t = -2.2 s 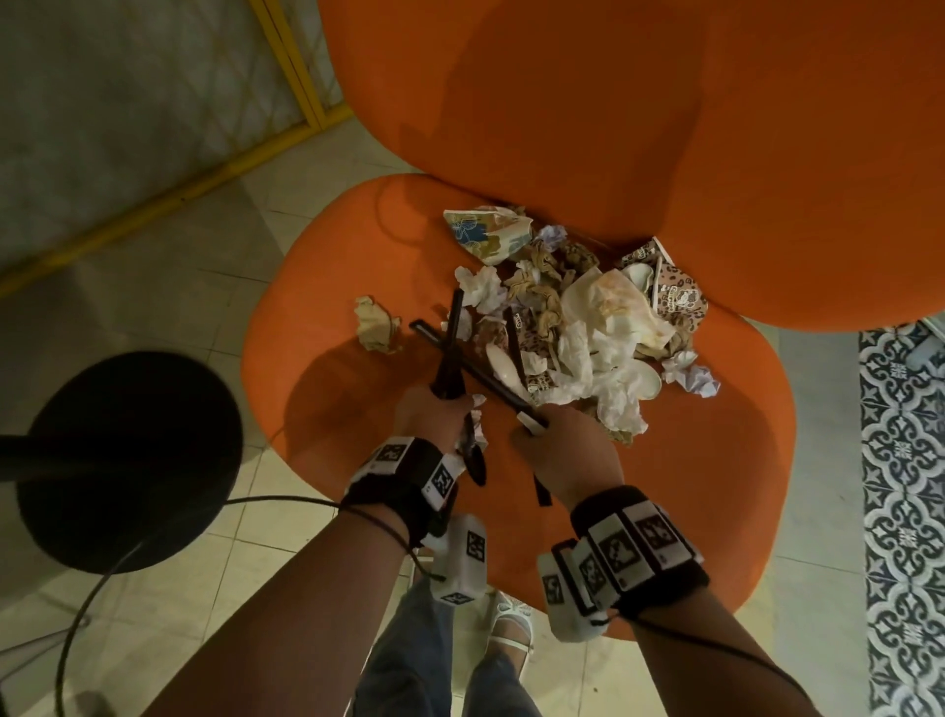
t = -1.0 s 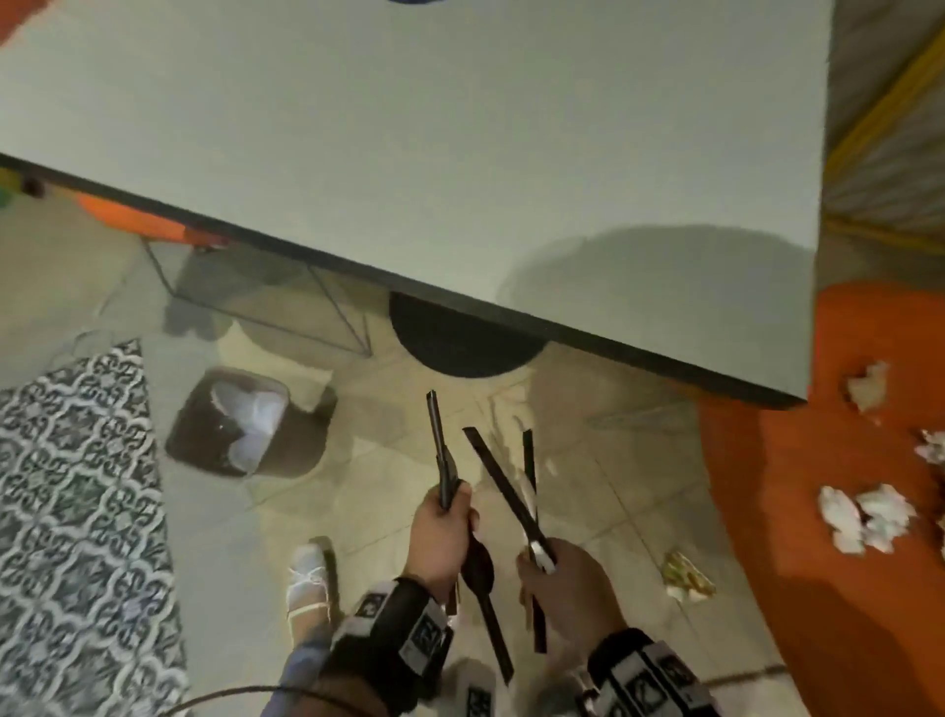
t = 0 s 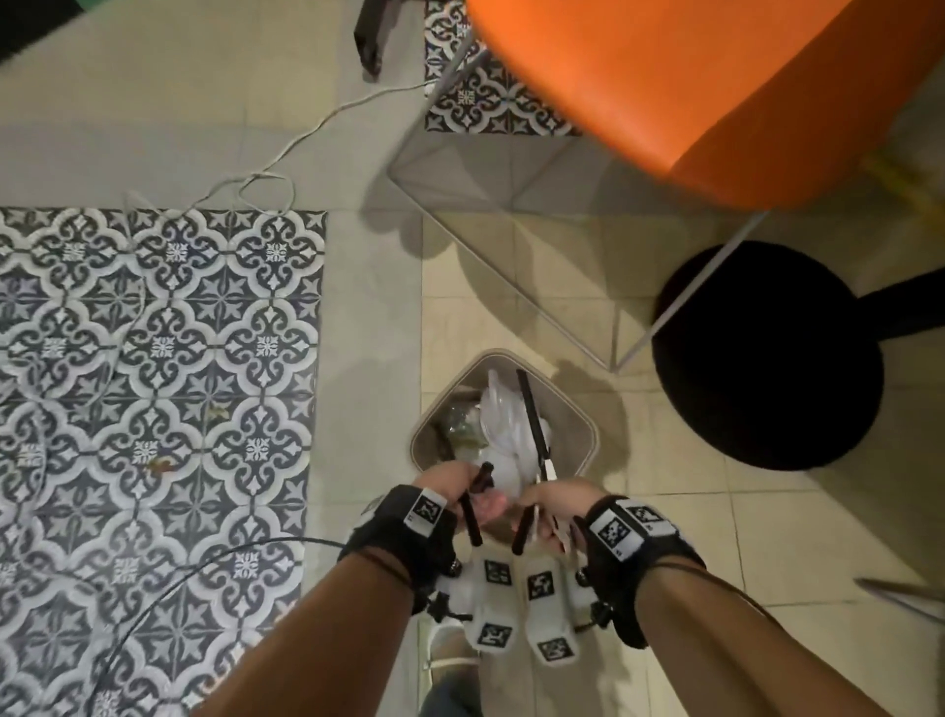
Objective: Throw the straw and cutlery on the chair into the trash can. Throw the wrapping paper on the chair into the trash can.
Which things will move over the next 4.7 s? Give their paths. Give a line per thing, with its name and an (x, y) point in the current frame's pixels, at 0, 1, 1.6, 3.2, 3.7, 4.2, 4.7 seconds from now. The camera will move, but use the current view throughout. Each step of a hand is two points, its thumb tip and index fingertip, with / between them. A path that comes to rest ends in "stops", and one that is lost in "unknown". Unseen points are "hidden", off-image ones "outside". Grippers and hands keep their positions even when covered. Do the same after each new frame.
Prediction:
black straw and black spoon bunch: (464, 495) (499, 510) stops
black straws and white spoon bunch: (540, 451) (507, 434) (519, 444) stops
left hand: (477, 480)/(485, 485) (483, 441)/(484, 459) (513, 453)/(498, 450) unknown
right hand: (526, 505)/(538, 524) (499, 446)/(500, 452) (591, 492)/(591, 475) unknown

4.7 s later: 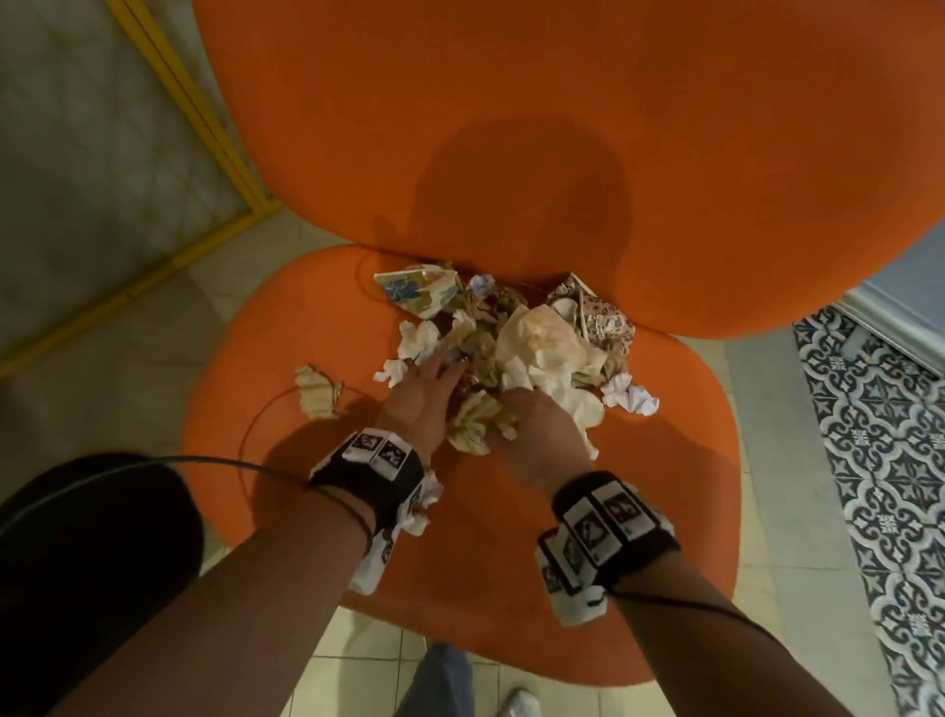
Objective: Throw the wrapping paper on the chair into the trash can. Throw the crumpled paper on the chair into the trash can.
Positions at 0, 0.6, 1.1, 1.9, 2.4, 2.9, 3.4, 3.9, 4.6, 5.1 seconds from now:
green and yellow striped wrapper: (481, 420) (570, 289) (558, 289) (561, 264) (426, 410) outside outside outside outside hidden
crumpled leopard-print wrapper: (458, 386) (473, 386) (458, 386) (450, 438) (376, 510) outside outside outside outside hidden
brown patterned wrapper: (602, 322) (596, 344) (590, 362) (567, 243) (505, 487) outside outside outside hidden hidden
left hand: (450, 407)/(460, 358) (490, 400)/(475, 404) (471, 400)/(468, 392) (448, 381)/(432, 377) (356, 449)/(355, 450) outside outside outside outside (376, 629)/(361, 587)
right hand: (490, 424)/(493, 394) (562, 295)/(587, 301) (555, 302)/(557, 325) (551, 285)/(540, 272) (452, 377)/(481, 437) outside outside outside outside (522, 571)/(535, 520)

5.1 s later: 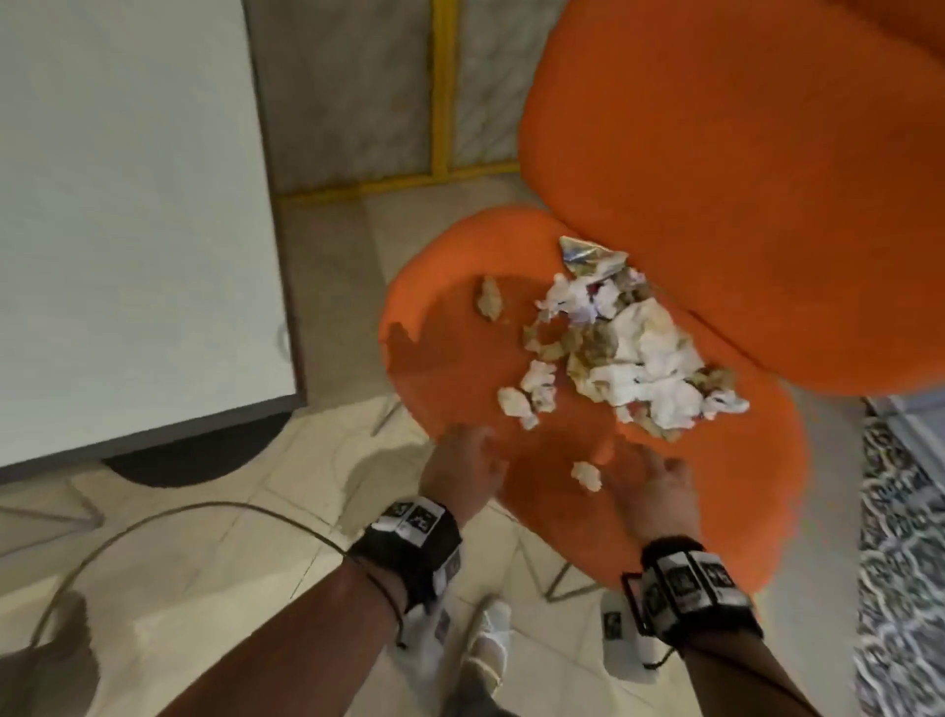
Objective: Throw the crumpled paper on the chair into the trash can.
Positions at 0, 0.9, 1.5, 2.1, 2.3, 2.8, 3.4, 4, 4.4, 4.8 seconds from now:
white and lilac crumpled paper bunch: (529, 395) (538, 342) (534, 294) (580, 298) (580, 300) (545, 292) (547, 360) (553, 355) (568, 366) (552, 340)
white crumpled tissue bunch: (672, 404) (679, 398) (627, 399) (612, 417) (608, 409) (617, 422) (521, 424) (560, 423) (557, 426) (524, 419)
left hand: (505, 460)/(496, 433) (545, 353)/(538, 333) (544, 305)/(540, 292) (589, 327)/(582, 296) (573, 315)/(576, 297) (547, 301)/(540, 284) (553, 383)/(535, 366) (544, 386)/(567, 329) (575, 393)/(581, 356) (554, 360)/(562, 343)
right hand: (614, 479)/(633, 452) (681, 419)/(687, 401) (617, 397)/(643, 386) (590, 425)/(630, 398) (611, 423)/(622, 382) (621, 432)/(618, 410) (529, 432)/(525, 398) (549, 421)/(558, 396) (546, 429)/(564, 389) (517, 422)/(515, 387)

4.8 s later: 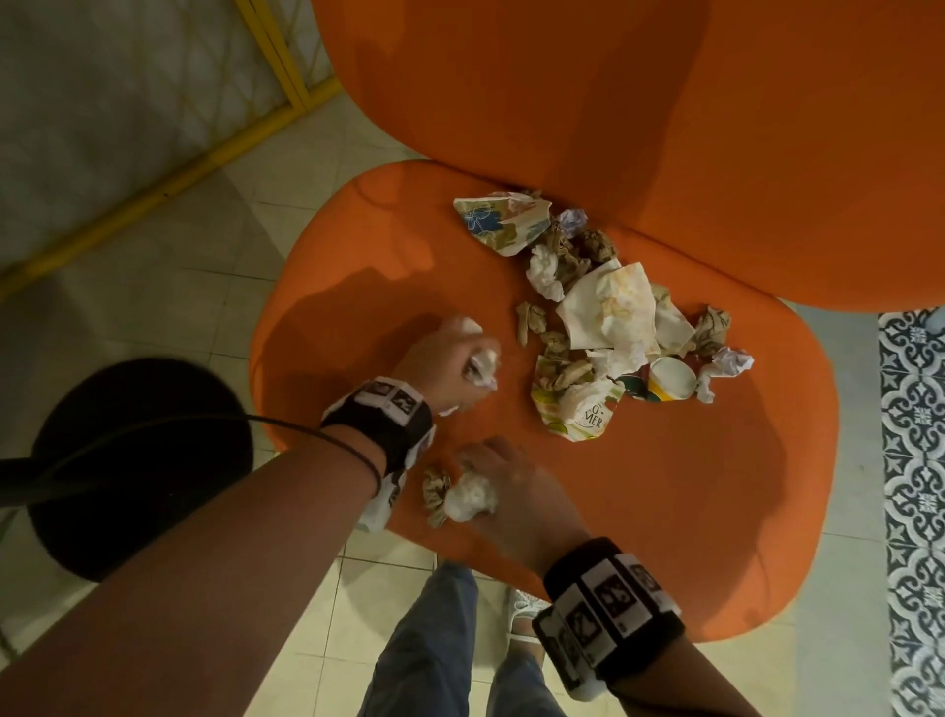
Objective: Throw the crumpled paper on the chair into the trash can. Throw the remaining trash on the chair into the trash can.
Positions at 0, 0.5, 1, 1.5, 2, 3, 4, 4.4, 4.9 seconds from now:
white and lilac crumpled paper bunch: (478, 362) (370, 374) (316, 646) outside outside outside stops
white crumpled tissue bunch: (468, 497) (423, 507) (469, 536) outside outside outside stops
left hand: (489, 386)/(494, 355) (402, 380)/(378, 382) (342, 686)/(308, 665) outside outside outside (387, 658)/(390, 618) (508, 445)/(505, 419) (642, 329)/(634, 246)
right hand: (458, 512)/(446, 459) (434, 508)/(412, 472) (449, 575)/(445, 561) outside outside outside (438, 561)/(433, 557) (645, 397)/(687, 346) (629, 392)/(672, 348)

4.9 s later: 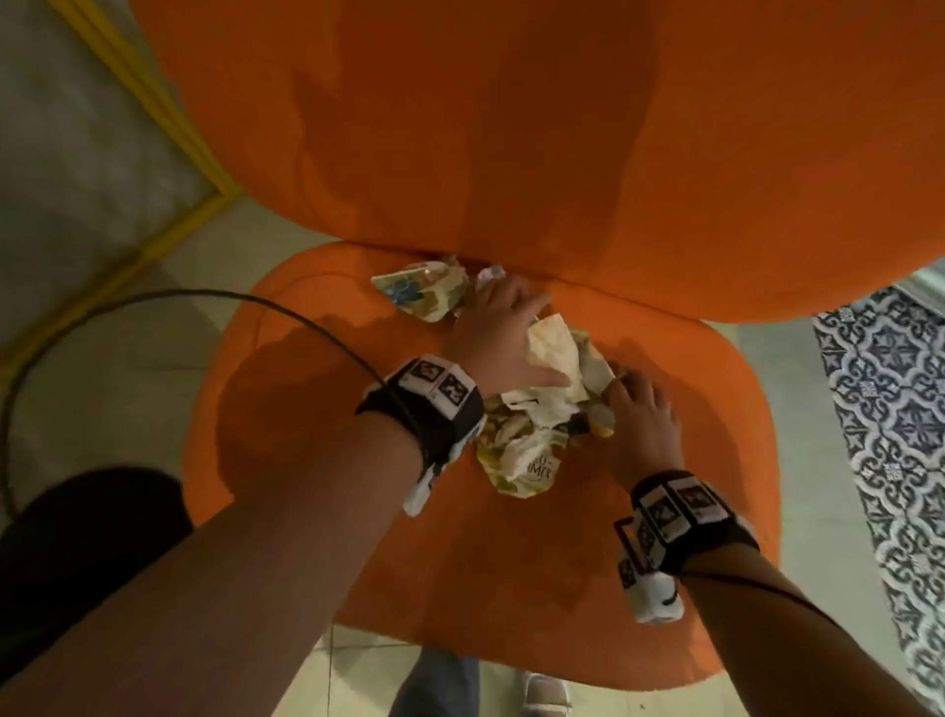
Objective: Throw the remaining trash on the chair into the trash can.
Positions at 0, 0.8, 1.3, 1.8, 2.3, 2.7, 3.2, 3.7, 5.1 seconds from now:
large stained white paper: (549, 358) (457, 396) (488, 446) (481, 466) outside outside outside outside outside
crushed red and yellow paper cup: (598, 420) (597, 429) (559, 432) (542, 446) (436, 652) outside outside outside outside
crushed green and white lettered cup: (521, 455) (521, 455) (510, 487) (498, 513) outside outside outside outside hidden
left hand: (567, 378)/(547, 298) (479, 404)/(414, 332) (508, 448)/(454, 413) (494, 473)/(453, 437) outside/(338, 698) outside outside outside outside
right hand: (575, 435)/(608, 384) (567, 459)/(604, 421) (522, 430)/(547, 431) (502, 476)/(529, 446) outside/(412, 681) outside outside outside outside

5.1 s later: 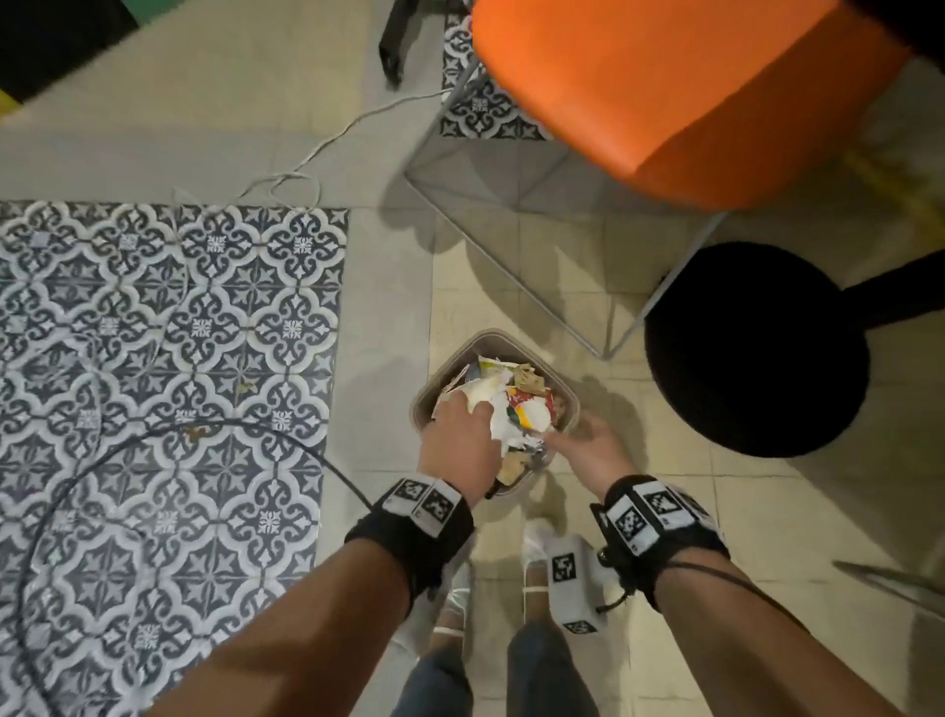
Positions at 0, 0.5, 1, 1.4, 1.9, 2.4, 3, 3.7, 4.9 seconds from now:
large stained white paper: (484, 402) (578, 469) hidden hidden hidden hidden hidden hidden hidden
left hand: (497, 437)/(488, 407) outside outside outside outside outside outside outside outside
right hand: (548, 433)/(569, 414) outside outside outside outside outside outside outside outside

